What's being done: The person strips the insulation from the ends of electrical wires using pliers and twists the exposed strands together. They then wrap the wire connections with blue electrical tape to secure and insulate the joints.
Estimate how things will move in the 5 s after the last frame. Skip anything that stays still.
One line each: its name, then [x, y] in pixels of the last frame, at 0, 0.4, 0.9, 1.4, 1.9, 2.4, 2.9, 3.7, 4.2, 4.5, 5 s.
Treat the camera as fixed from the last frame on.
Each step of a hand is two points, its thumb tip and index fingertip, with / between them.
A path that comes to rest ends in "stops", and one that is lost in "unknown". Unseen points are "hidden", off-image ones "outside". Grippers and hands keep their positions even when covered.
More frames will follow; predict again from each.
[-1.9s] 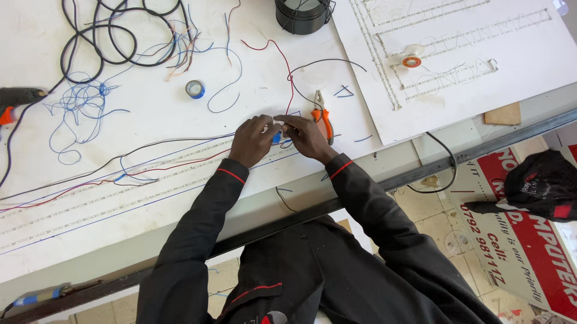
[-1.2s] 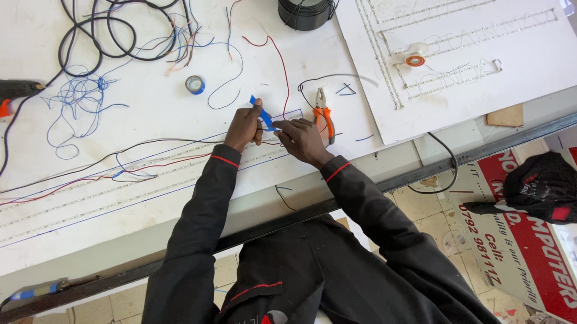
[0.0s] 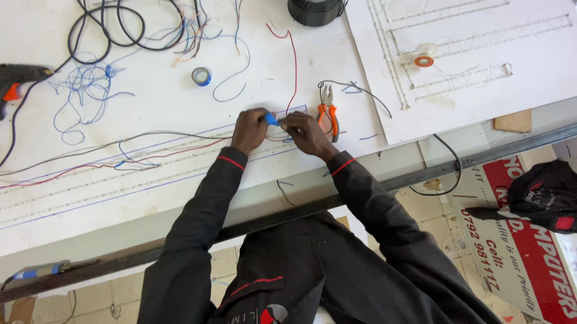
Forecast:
strip of blue tape: [271, 120] [270, 118] [277, 131] [274, 134] [275, 115] [275, 130] [277, 126] [277, 127] [276, 131] [279, 122] [278, 127]
left hand: [269, 116]/[271, 123] [270, 111]/[273, 107] [269, 122]/[277, 114] [268, 128]/[275, 130] [274, 106]/[262, 96] [272, 123]/[274, 124] [271, 124]/[272, 122] [271, 122]/[273, 122] [273, 119]/[279, 125] [273, 124]/[275, 126] [272, 128]/[275, 127]
right hand: [281, 125]/[276, 128] [276, 126]/[274, 124] [282, 128]/[273, 133] [280, 131]/[280, 142] [280, 126]/[279, 131] [280, 128]/[277, 131] [282, 124]/[280, 131] [281, 124]/[278, 130] [276, 124]/[269, 121] [277, 112]/[277, 118] [282, 120]/[280, 106]

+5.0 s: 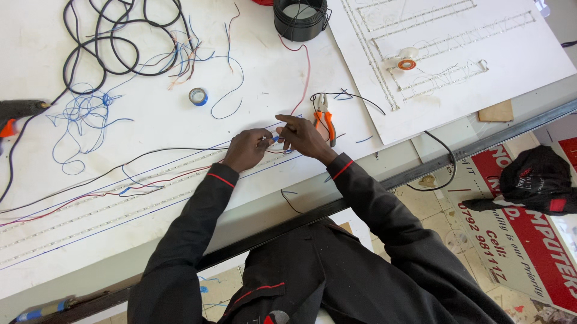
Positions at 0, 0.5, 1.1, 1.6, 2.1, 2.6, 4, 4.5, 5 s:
roll of blue electrical tape: [198, 96] [198, 96] [198, 96] [198, 96] [198, 96] [198, 96] [219, 111] [196, 135] [200, 157]
long red wire: [279, 135] [275, 137] [279, 133] [281, 139] [279, 134] [278, 133] [237, 144] stops
long thin black wire: [180, 148] [176, 155] [179, 149] [180, 147] [180, 143] [180, 146] [169, 142] stops
left hand: [269, 140]/[272, 139] [268, 136]/[274, 141] [276, 144]/[280, 134] [273, 150]/[277, 145] [274, 133]/[273, 134] [273, 136]/[275, 137] [220, 121]/[223, 121] [203, 145]/[205, 146] [211, 166]/[210, 167]
right hand: [279, 131]/[276, 119] [279, 138]/[272, 139] [281, 130]/[279, 131] [281, 134]/[277, 136] [281, 135]/[279, 140] [282, 133]/[279, 136] [231, 123]/[232, 114] [212, 143]/[209, 141] [219, 159]/[211, 159]

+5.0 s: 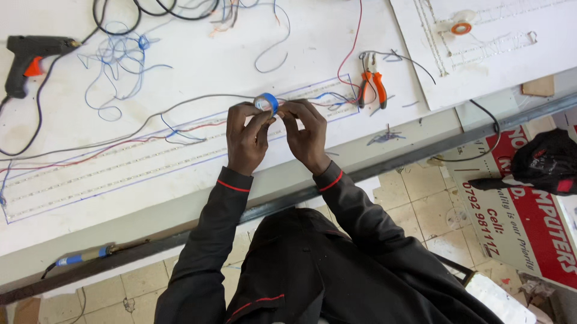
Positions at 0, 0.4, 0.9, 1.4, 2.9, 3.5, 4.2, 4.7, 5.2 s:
roll of blue electrical tape: [266, 104] [282, 127] [291, 146] [251, 151] [56, 97] [61, 98] [115, 108] [118, 107] [106, 107]
strip of blue tape: hidden hidden hidden hidden hidden [120, 150] [161, 147] [185, 145] [156, 127]
left hand: [271, 116]/[273, 116] [285, 135]/[288, 138] [296, 152]/[295, 154] [247, 142]/[245, 140] [66, 90]/[70, 95] [81, 95]/[78, 101] [129, 94]/[126, 105] [114, 104]/[109, 78] [143, 121]/[148, 124]
right hand: [284, 108]/[278, 106] [294, 131]/[291, 124] [302, 148]/[299, 143] [257, 141]/[255, 146] [72, 139]/[77, 92] [70, 110]/[74, 73] [128, 119]/[124, 125] [164, 120]/[173, 129] [135, 128]/[152, 132]

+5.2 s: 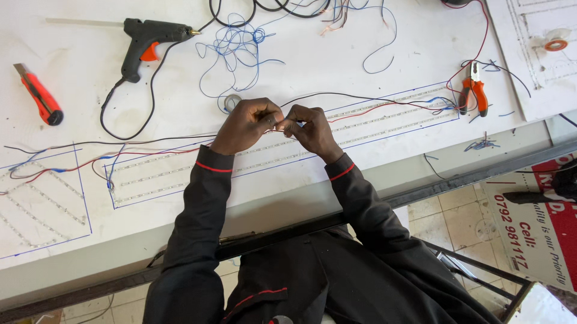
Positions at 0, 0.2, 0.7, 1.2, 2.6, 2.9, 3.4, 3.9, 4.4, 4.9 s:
strip of blue tape: [291, 125] [281, 118] [304, 116] [296, 135] [295, 139] [306, 136] [288, 108] [277, 119] [292, 131] [289, 122]
long red wire: [370, 110] [370, 110] [370, 110] [364, 112] [358, 122] [361, 120] [361, 117] [365, 117] [371, 119] [370, 118]
long thin black wire: [320, 93] [320, 93] [320, 93] [283, 120] [285, 122] [293, 129] [292, 123] [290, 122] [283, 130] [286, 136]
left hand: [282, 118]/[285, 121] [271, 101]/[274, 108] [288, 113]/[272, 105] [281, 124]/[279, 123] [281, 122]/[288, 124] [289, 134]/[291, 139] [289, 130]/[294, 126] [284, 126]/[286, 126] [283, 126]/[290, 122] [282, 131]/[291, 131]
right hand: [277, 125]/[285, 130] [292, 122]/[277, 119] [300, 104]/[295, 109] [291, 128]/[287, 128] [294, 131]/[284, 142] [295, 112]/[289, 124] [293, 89]/[285, 96] [299, 129]/[287, 105] [289, 126]/[280, 119] [296, 109]/[285, 112]

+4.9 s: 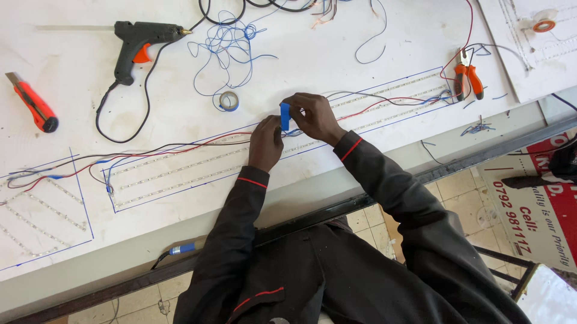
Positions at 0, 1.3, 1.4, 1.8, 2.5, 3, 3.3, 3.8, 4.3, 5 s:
strip of blue tape: [285, 116] [291, 126] [293, 130] [292, 115] [292, 114] [288, 121] [287, 111] [284, 110] [288, 121] [293, 119]
long thin black wire: [282, 131] [284, 126] [285, 128] [286, 130] [289, 125] [281, 123] [287, 124] [291, 118] [284, 120] [289, 121]
left hand: [278, 127]/[287, 126] [283, 117]/[285, 124] [283, 117]/[290, 124] [284, 124]/[290, 125] [284, 127]/[293, 125] [278, 115]/[285, 119] [282, 120]/[287, 125] [289, 123]/[295, 113] [282, 123]/[282, 114] [291, 119]/[289, 113]
right hand: [291, 103]/[280, 107] [288, 118]/[275, 114] [288, 122]/[279, 121] [289, 101]/[283, 101] [305, 115]/[293, 72] [290, 112]/[275, 107] [289, 99]/[285, 100] [292, 89]/[296, 78] [292, 117]/[293, 120] [301, 117]/[291, 112]

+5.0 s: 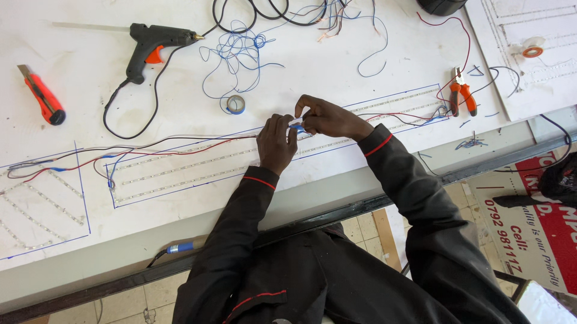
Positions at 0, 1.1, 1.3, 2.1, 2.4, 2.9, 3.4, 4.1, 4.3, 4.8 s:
strip of blue tape: [297, 125] [283, 124] [283, 122] [296, 130] [296, 131] [287, 135] [279, 122] [294, 132] stops
long red wire: [374, 117] [368, 120] [368, 118] [370, 118] [373, 117] [375, 117] [369, 121] [389, 113] stops
left hand: [294, 125]/[293, 119] [277, 113]/[283, 114] [278, 116]/[285, 113] [293, 132]/[293, 122] [291, 130]/[294, 123] [290, 125]/[295, 122] [276, 115]/[284, 123] [291, 134]/[293, 122] stops
right hand: [305, 123]/[295, 118] [298, 127]/[292, 118] [295, 129]/[291, 123] [304, 122]/[301, 125] [302, 127]/[306, 140] [303, 120]/[293, 123] [291, 131]/[292, 133] [299, 129]/[303, 135] [299, 130]/[296, 140] [300, 125]/[302, 136]

